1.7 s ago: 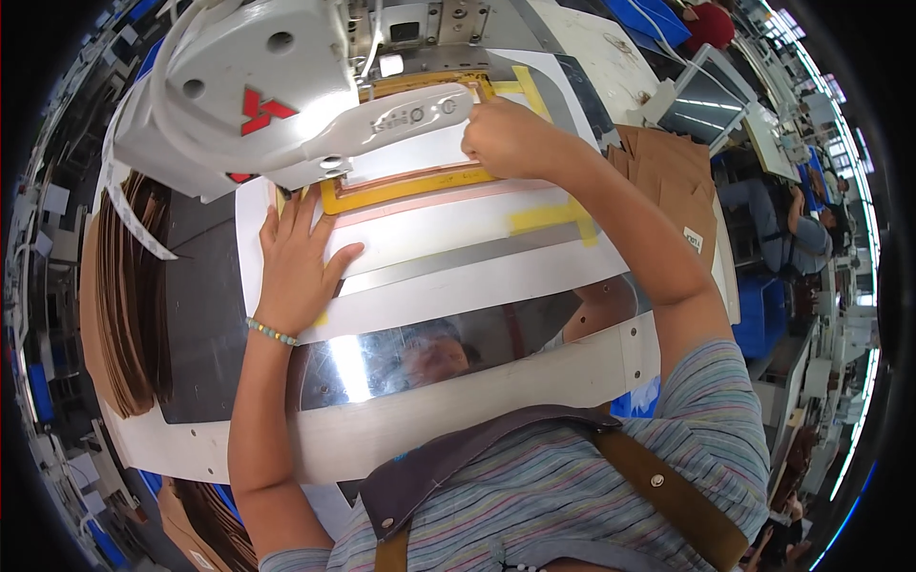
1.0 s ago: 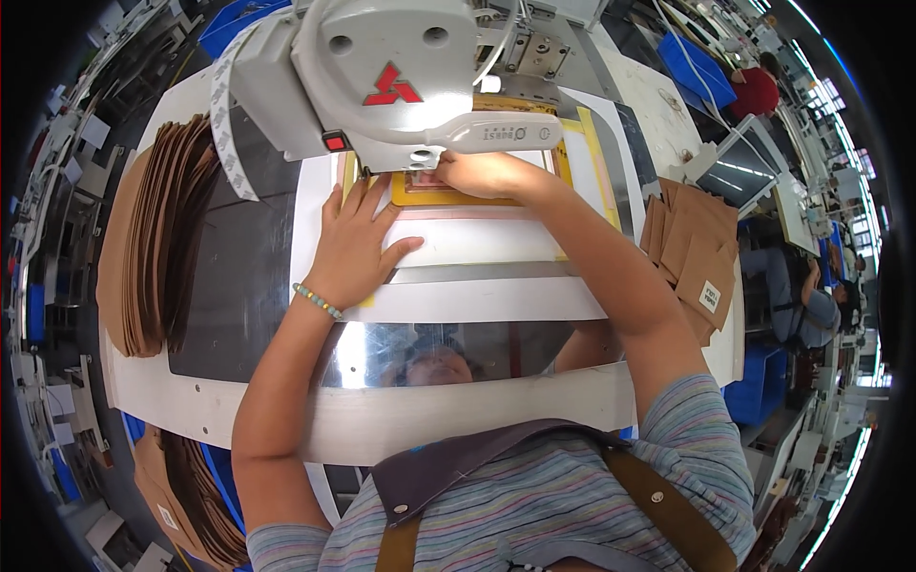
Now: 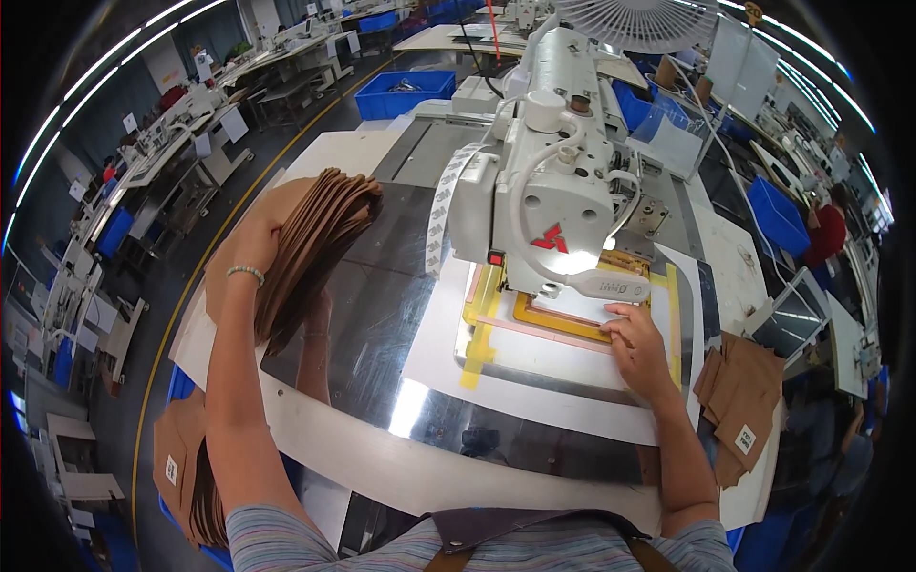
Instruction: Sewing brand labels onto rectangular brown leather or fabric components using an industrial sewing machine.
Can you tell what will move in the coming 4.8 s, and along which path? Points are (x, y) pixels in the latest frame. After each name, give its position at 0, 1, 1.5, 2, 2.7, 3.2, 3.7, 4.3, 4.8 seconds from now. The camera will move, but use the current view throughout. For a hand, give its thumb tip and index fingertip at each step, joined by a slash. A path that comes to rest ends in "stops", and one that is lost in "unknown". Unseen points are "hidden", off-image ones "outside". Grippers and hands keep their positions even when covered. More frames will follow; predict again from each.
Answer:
large brown fabric panel: (250, 243) (271, 253) (398, 317) (408, 306) (584, 306) (597, 307) (588, 304) (596, 303) (596, 303)
left hand: (275, 228)/(279, 230) (316, 241)/(316, 208) (373, 374)/(385, 352) (293, 364)/(297, 355) (478, 317)/(491, 308) (459, 334)/(474, 304) stops
right hand: (617, 335)/(608, 331) (615, 342)/(608, 336) (507, 368)/(495, 353) (502, 356)/(498, 353) (675, 366)/(671, 362) (652, 384)/(662, 355) stops

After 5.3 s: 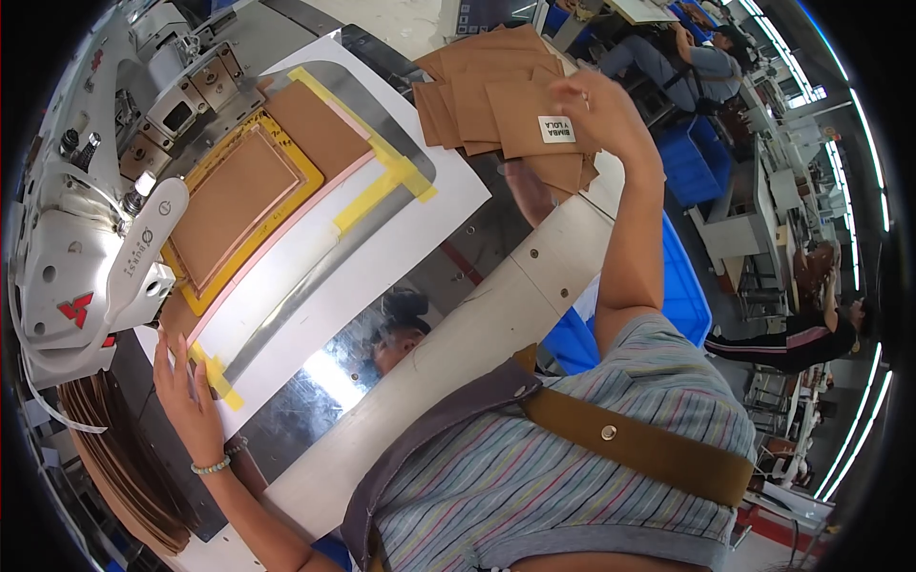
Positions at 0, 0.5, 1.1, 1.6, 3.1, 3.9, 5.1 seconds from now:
large brown fabric panel: (246, 200) (246, 200) (246, 200) (246, 200) (246, 200) (252, 225) (257, 258)
small brown pocket piece with label: (532, 119) (389, 88) (221, 218) (244, 201) (234, 203) (239, 227) (262, 260)
left hand: (194, 365)/(180, 334) (188, 358)/(170, 325) (193, 291)/(192, 270) (194, 294)/(191, 278) (170, 271)/(168, 243) (170, 309)/(162, 299) (238, 333)/(227, 298)
right hand: (558, 103)/(559, 93) (405, 95)/(399, 83) (213, 209)/(208, 201) (225, 263)/(204, 284) (219, 257)/(202, 276) (212, 251)/(192, 265) (331, 205)/(301, 196)

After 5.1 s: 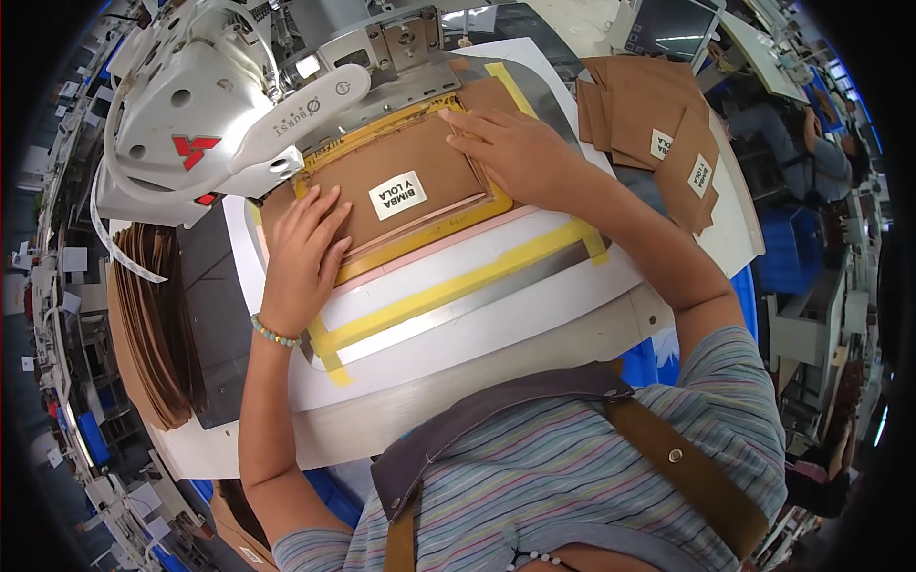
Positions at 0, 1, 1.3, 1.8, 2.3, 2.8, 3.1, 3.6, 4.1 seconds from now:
large brown fabric panel: (394, 179) (386, 187) (391, 189) (382, 200) (387, 193) (391, 188) (397, 186) (386, 186) (367, 193)
small brown pocket piece with label: (394, 183) (394, 182) (390, 183) (375, 197) (366, 196) (361, 199) (364, 194) (363, 196) (356, 199)
left hand: (342, 242)/(345, 205) (382, 223)/(388, 184) (396, 213)/(400, 178) (417, 203)/(419, 168) (425, 189)/(424, 153) (403, 198)/(404, 166) (389, 219)/(394, 188) (411, 214)/(415, 186) (412, 234)/(414, 206)
right hand: (481, 158)/(453, 139) (470, 151)/(444, 136) (467, 147)/(440, 139) (458, 155)/(433, 147) (452, 153)/(426, 145) (515, 137)/(488, 125) (478, 172)/(447, 170) (456, 202)/(447, 199) (440, 212)/(432, 208)

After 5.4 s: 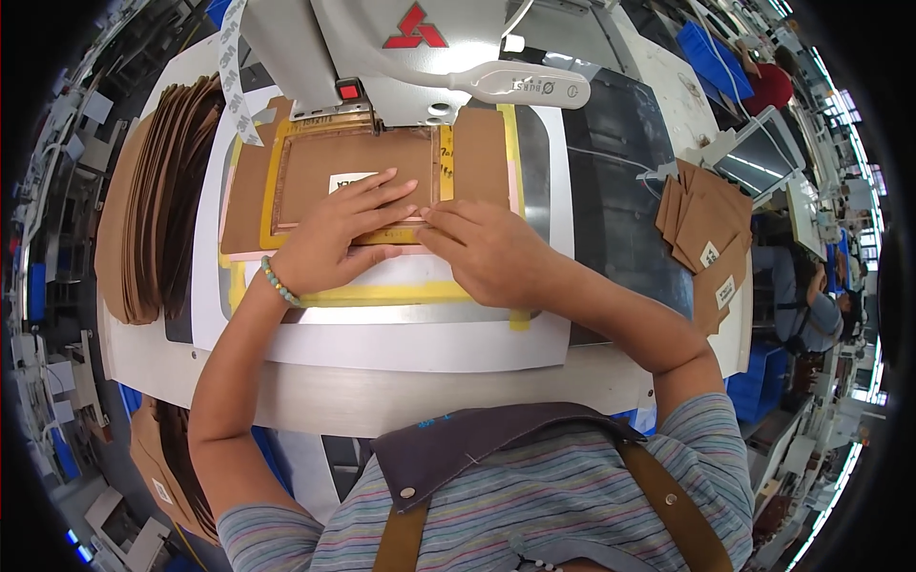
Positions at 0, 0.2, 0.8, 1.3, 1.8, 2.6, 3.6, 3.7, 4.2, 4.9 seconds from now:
large brown fabric panel: (361, 179) (362, 174) (356, 153) (357, 140) (351, 142) (424, 121) (248, 207) (238, 216) (210, 223) (159, 455)
small brown pocket piece with label: (355, 177) (355, 173) (349, 145) (338, 135) (332, 136) (401, 121) (224, 223) (217, 230) (201, 233) (158, 464)
right hand: (454, 258)/(425, 235) (451, 252)/(422, 228) (440, 228)/(419, 192) outside outside (466, 275)/(453, 243) (730, 555)/outside (756, 549)/outside outside (684, 441)/(659, 468)

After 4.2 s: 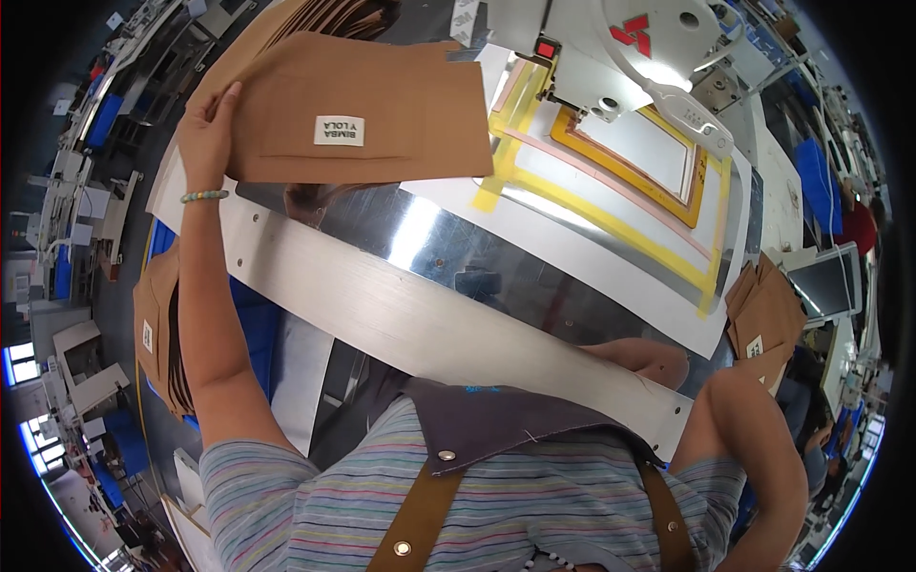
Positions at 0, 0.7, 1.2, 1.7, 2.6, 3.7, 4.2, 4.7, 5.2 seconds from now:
large brown fabric panel: (358, 114) (168, 310) (165, 323) (170, 324) (173, 323) (164, 322) stops
small brown pocket piece with label: (341, 119) (162, 318) (159, 334) (167, 337) (168, 339) (160, 335) stops
thin white backing sheet: (594, 193) (594, 193) (594, 193) (594, 193) (594, 193) (594, 193) (592, 197) (590, 200) (571, 190)
left hand: (236, 88)/(233, 95) (144, 381)/(151, 381) (164, 303)/(142, 300) (192, 297)/(166, 290) (182, 306)/(166, 292) (248, 288)/(236, 266) (586, 226)/(595, 197) (553, 205)/(565, 160) (534, 192)/(530, 168)
right hand: (695, 546)/(652, 569) (705, 468)/(678, 485) (559, 385)/(497, 354) (534, 350)/(484, 315) (534, 353)/(484, 316) (597, 241)/(584, 198) (587, 240)/(574, 211) (617, 216)/(615, 196) (607, 222)/(597, 204)

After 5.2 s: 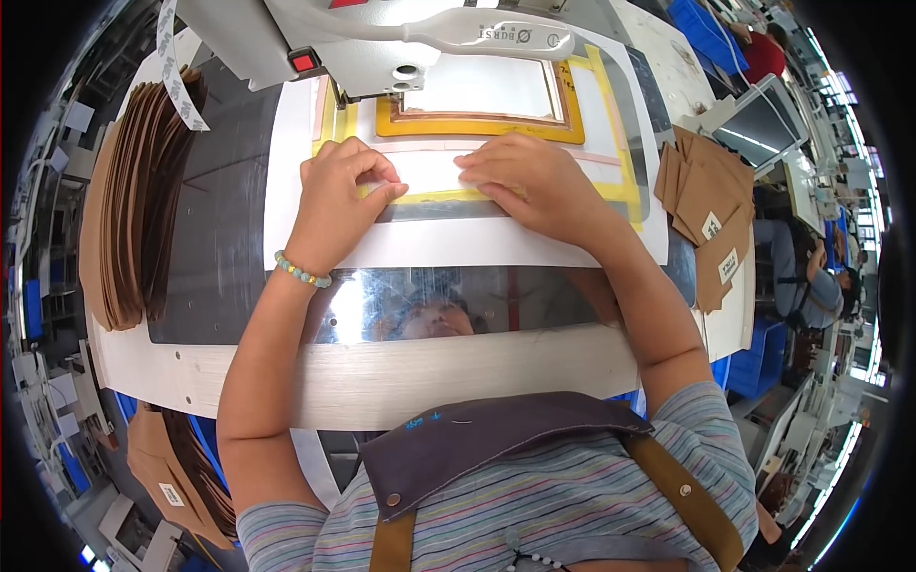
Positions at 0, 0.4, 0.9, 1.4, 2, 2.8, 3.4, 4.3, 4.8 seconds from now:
thin white backing sheet: (432, 174) (427, 173) (420, 173) (524, 106) (460, 92) (475, 97) stops
left hand: (399, 195)/(383, 174) (387, 190)/(369, 181) (397, 180)/(380, 177) (375, 162)/(368, 143) (403, 184)/(382, 128) (394, 178)/(381, 124) (396, 175)/(380, 125) (401, 179)/(382, 133) (390, 177)/(376, 134)
right hand: (484, 187)/(465, 174) (484, 186)/(466, 172) (431, 175)/(420, 154) (494, 83)/(492, 78) (427, 120)/(430, 102) (549, 121)/(545, 121) (555, 111)/(554, 123) (561, 83)/(538, 87) (584, 137)/(531, 106)

